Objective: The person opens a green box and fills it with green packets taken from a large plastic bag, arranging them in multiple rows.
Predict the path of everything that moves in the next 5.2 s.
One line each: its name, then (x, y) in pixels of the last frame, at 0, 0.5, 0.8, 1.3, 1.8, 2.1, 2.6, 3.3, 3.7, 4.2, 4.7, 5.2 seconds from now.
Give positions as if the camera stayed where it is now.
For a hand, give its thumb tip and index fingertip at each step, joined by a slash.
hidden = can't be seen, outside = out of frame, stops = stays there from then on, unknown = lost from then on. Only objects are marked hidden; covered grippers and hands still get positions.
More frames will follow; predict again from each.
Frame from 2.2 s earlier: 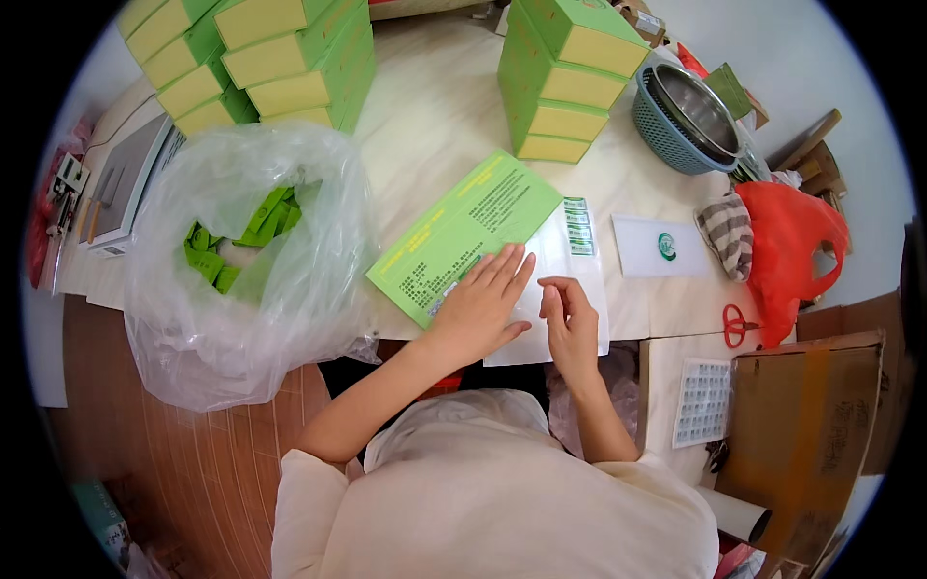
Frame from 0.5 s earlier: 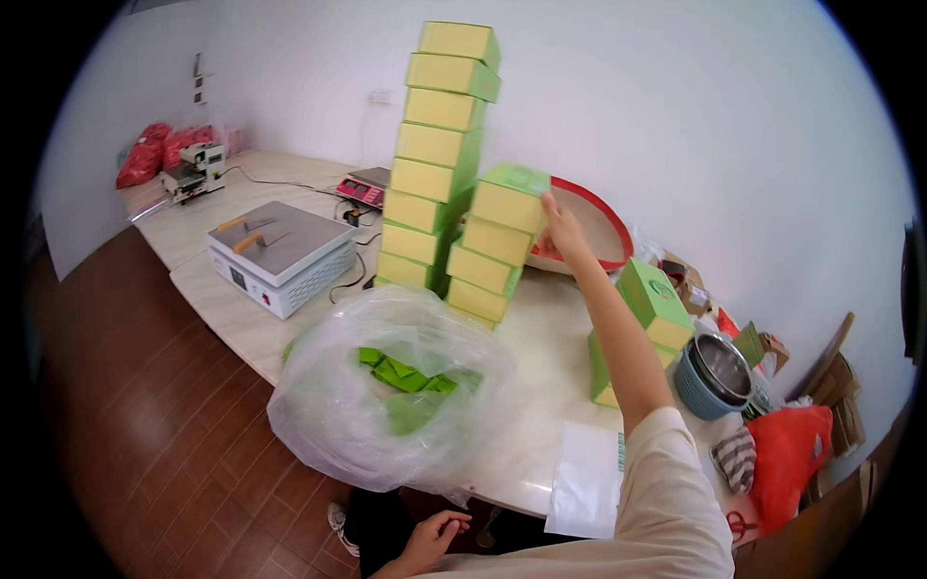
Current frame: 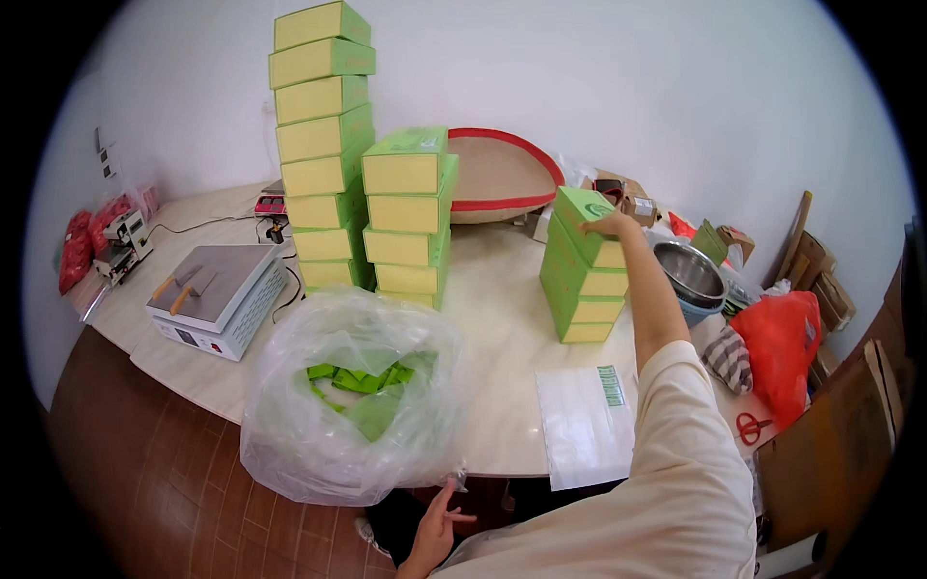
green cardboard box with hinged lid: (594, 226) (575, 260) (573, 381) (561, 407) (571, 414) (586, 393) (564, 381) (555, 376) (547, 387) stops
large clear plastic bag of green packets: (352, 394) (352, 394) (352, 394) (352, 394) (352, 394) (352, 394) (352, 394) (352, 394) (353, 402) (389, 331) (398, 363) (382, 380)
left hand: (447, 512)/(454, 484) (469, 493)/(476, 478) (493, 471)/(474, 441) (514, 459)/(491, 437) (516, 450)/(497, 433) (504, 396)/(495, 370) (483, 341)/(478, 344) (514, 388)/(509, 366) (319, 433)/(251, 443) (447, 387)/(416, 340) (340, 404)/(306, 379) (327, 414)/(287, 398)
right hand: (585, 232)/(616, 208) (598, 301)/(616, 247) (620, 434)/(624, 368) (621, 421)/(637, 385) (635, 407)/(644, 396) (683, 362)/(673, 343) (588, 415)/(585, 405) (591, 410)/(586, 403) (456, 400)/(449, 382) (423, 400)/(425, 376) (425, 401)/(420, 387) (378, 356)/(378, 331)

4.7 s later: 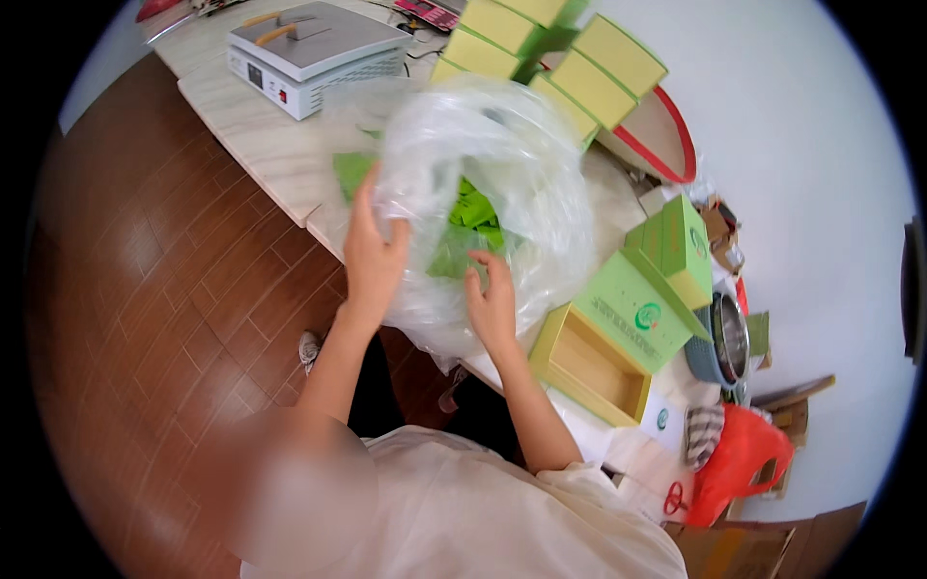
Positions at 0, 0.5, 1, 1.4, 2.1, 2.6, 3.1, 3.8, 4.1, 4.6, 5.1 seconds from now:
large clear plastic bag of green packets: (471, 214) (442, 220) (432, 220) stops
green tea packet: hidden hidden (457, 272) (445, 316) (426, 313) (444, 331) (439, 338) (416, 305) (405, 322) (399, 332) (407, 341)
left hand: (397, 218)/(377, 171) (364, 220)/(333, 180) (408, 296)/(390, 255) (442, 297)/(454, 291) (402, 271)/(420, 293) (447, 291)/(461, 314) (438, 298)/(463, 308) (376, 279)/(408, 281) (362, 274)/(387, 310) (351, 293)/(386, 322) (370, 317)/(401, 340)
right hand: (477, 269)/(479, 252) (454, 195)/(470, 172) (464, 294)/(451, 287) (492, 327)/(475, 315) (436, 379)/(448, 362) (430, 396)/(431, 375) (429, 408)/(442, 385) (445, 360)/(464, 340) (439, 365)/(448, 356) (440, 360)/(439, 368) (436, 367)/(438, 374)

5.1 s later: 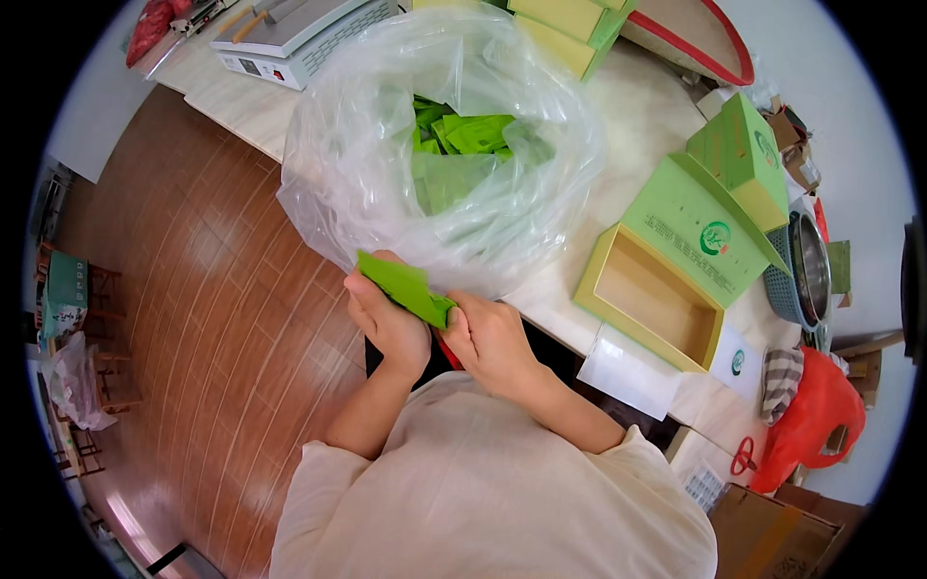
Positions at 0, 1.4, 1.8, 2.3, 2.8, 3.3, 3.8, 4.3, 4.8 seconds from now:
green tea packet: (406, 289) (543, 275) (567, 271) (506, 331) (552, 346) (501, 348) (496, 351) (539, 288) (472, 274)
green tea packet: hidden hidden hidden (476, 222) (467, 244) (473, 269) (467, 273) (457, 268) (445, 287)
left hand: (347, 271)/(398, 289) (473, 142)/(466, 124) (464, 154)/(453, 116) (446, 221)/(439, 192) (499, 261)/(453, 184) (503, 307)/(466, 227) (493, 314)/(463, 229) (487, 297)/(461, 222) (488, 278)/(425, 216)
right hand: (447, 314)/(453, 320) (553, 239)/(533, 241) (579, 243)/(554, 254) (506, 277)/(541, 213) (499, 282)/(491, 338) (486, 291)/(490, 225) (481, 299)/(488, 265) (538, 222)/(520, 231) (512, 237)/(487, 233)

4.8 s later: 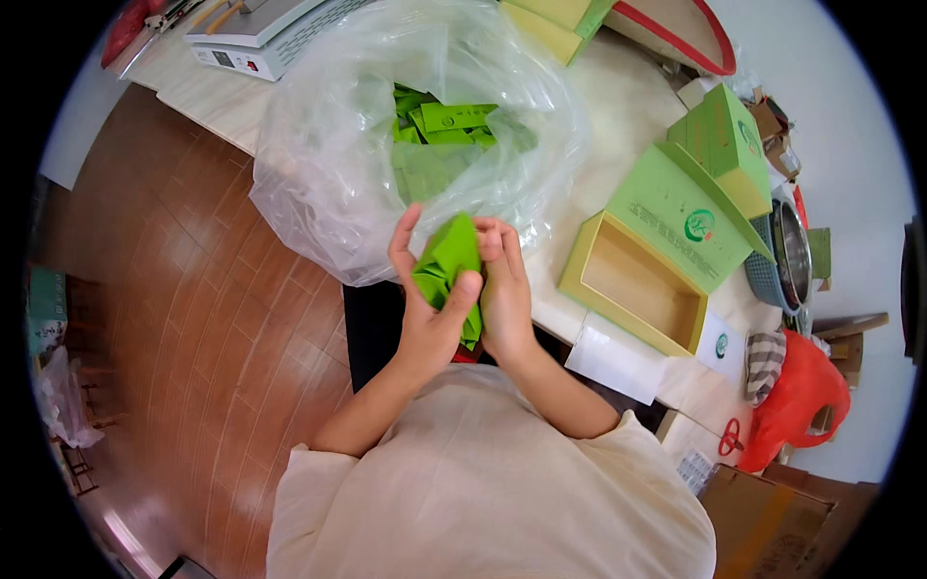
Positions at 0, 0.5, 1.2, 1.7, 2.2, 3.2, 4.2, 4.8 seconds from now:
green tea packet: (459, 268) (398, 292) (422, 300) (445, 278) (481, 318) (610, 266) (598, 272) (600, 265)
green tea packet: (433, 282) (369, 278) (399, 286) (427, 279) (464, 313) (604, 244) (585, 263) (591, 258)
green tea packet: hidden (438, 116) (483, 160) (457, 253) (516, 308) (618, 321) (610, 316) (489, 256)
left hand: (478, 272)/(409, 208) (357, 250)/(369, 219) (412, 263)/(422, 228) (473, 272)/(442, 210) (501, 326)/(504, 275) (638, 236)/(621, 212) (602, 244)/(601, 221) (446, 226)/(475, 229)
right hand: (499, 228)/(472, 224) (450, 120)/(458, 108) (524, 172)/(518, 155) (488, 308)/(472, 278) (506, 325)/(519, 270) (633, 256)/(635, 225) (640, 252)/(635, 244) (512, 298)/(535, 276)

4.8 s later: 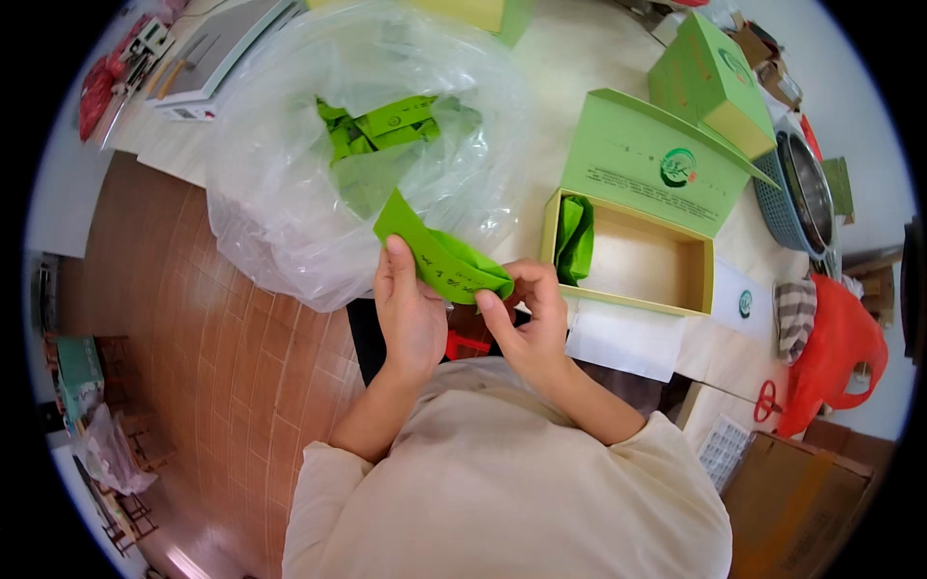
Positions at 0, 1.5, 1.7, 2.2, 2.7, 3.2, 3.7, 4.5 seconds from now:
green tea packet: (440, 256) (402, 276) (411, 279) (396, 268) (378, 279) (366, 300) (418, 269) (348, 297)
left hand: (385, 237)/(421, 231) (352, 230)/(390, 256) (369, 238)/(400, 253) (370, 233)/(391, 226) (329, 254)/(356, 257) (320, 291)/(338, 277) (345, 247)/(390, 206) (288, 261)/(324, 280)
right hand: (476, 295)/(496, 268) (429, 330)/(437, 323) (431, 299)/(448, 293) (432, 294)/(450, 302) (429, 304)/(450, 320) (418, 317)/(422, 320) (451, 253)/(430, 286) (419, 323)/(416, 316)

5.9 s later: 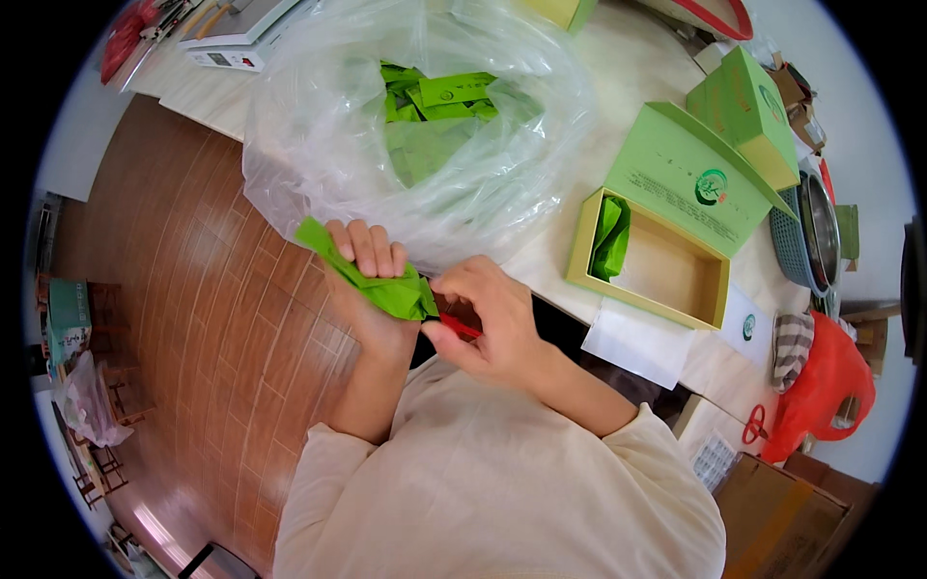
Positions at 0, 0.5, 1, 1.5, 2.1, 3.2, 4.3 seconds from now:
green tea packet: (374, 281) (423, 279) (405, 258) (399, 263) (421, 266) (329, 263) (343, 267)
left hand: (326, 233)/(348, 256) (404, 198)/(417, 250) (362, 201)/(388, 234) (347, 208)/(384, 236) (376, 212)/(407, 241) (324, 250)/(334, 200) (345, 249)/(347, 208)
right hand: (424, 317)/(427, 292) (429, 348)/(424, 315) (443, 329)/(467, 314) (441, 317)/(437, 303) (444, 325)/(462, 304) (491, 93)/(469, 56) (462, 95)/(484, 84)

